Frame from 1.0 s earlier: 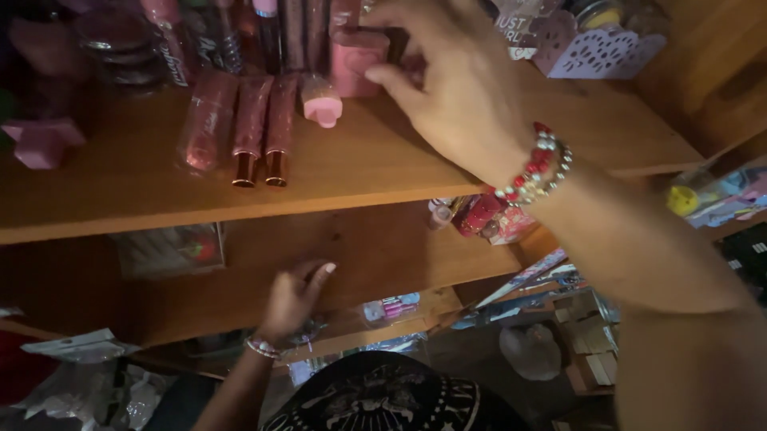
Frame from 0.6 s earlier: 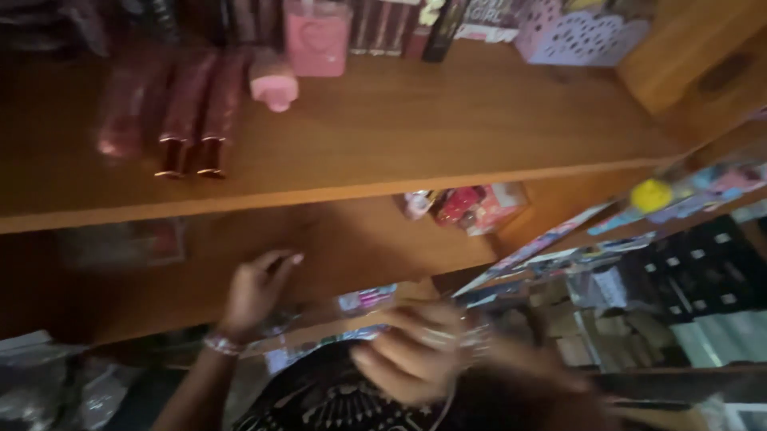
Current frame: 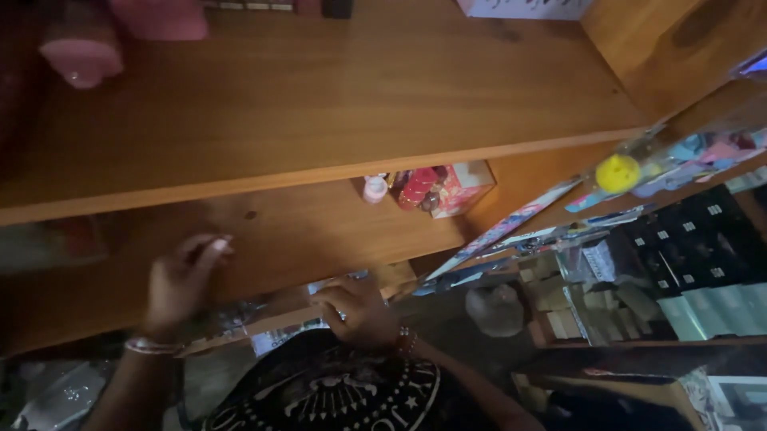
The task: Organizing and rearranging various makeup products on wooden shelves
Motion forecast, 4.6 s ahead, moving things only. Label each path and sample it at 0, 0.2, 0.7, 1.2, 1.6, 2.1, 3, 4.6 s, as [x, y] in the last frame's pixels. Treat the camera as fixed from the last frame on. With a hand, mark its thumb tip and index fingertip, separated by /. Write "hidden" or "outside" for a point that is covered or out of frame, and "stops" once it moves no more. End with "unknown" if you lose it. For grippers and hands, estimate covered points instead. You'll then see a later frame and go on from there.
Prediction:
small pale pink cosmetic bottle: [375, 188] [375, 188] [375, 188] [375, 188] [375, 188] [375, 188] [383, 194] [288, 326]
left hand: [234, 237]/[228, 234] [215, 235]/[223, 236] [211, 234]/[218, 234] [209, 236]/[216, 233] [210, 235]/[216, 233] [217, 230]/[215, 228] [377, 211]/[365, 190] [273, 365]/[284, 326]
right hand: [320, 301]/[314, 299] [336, 289]/[326, 288] [380, 222]/[373, 203] [375, 217]/[378, 193] [378, 216]/[375, 193] [379, 217]/[372, 202] [382, 221]/[377, 208] [305, 287]/[296, 240]

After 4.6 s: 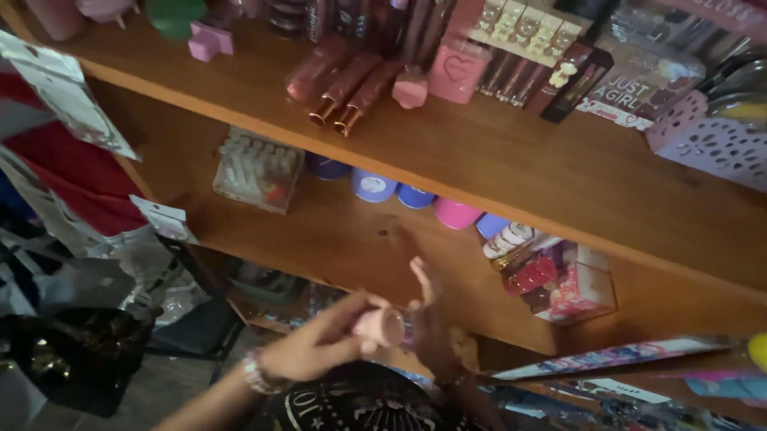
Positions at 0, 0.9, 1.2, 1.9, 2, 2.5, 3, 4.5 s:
small pale pink cosmetic bottle: [380, 327] [272, 30] [287, 40] [266, 39] [266, 39] hidden hidden hidden
left hand: [374, 341]/[389, 319] [260, 50]/outside [281, 53]/[278, 22] [356, 250]/[352, 242] [366, 250]/[362, 249] [368, 262]/[356, 255] [368, 259]/[359, 251] [351, 254]/[348, 251]
right hand: [407, 304]/[416, 264] [421, 286]/[426, 268] [419, 286]/[425, 269] [402, 289]/[413, 272] [401, 289]/[413, 272] [401, 289]/[414, 270] [402, 287]/[414, 267] [556, 314]/[600, 302]

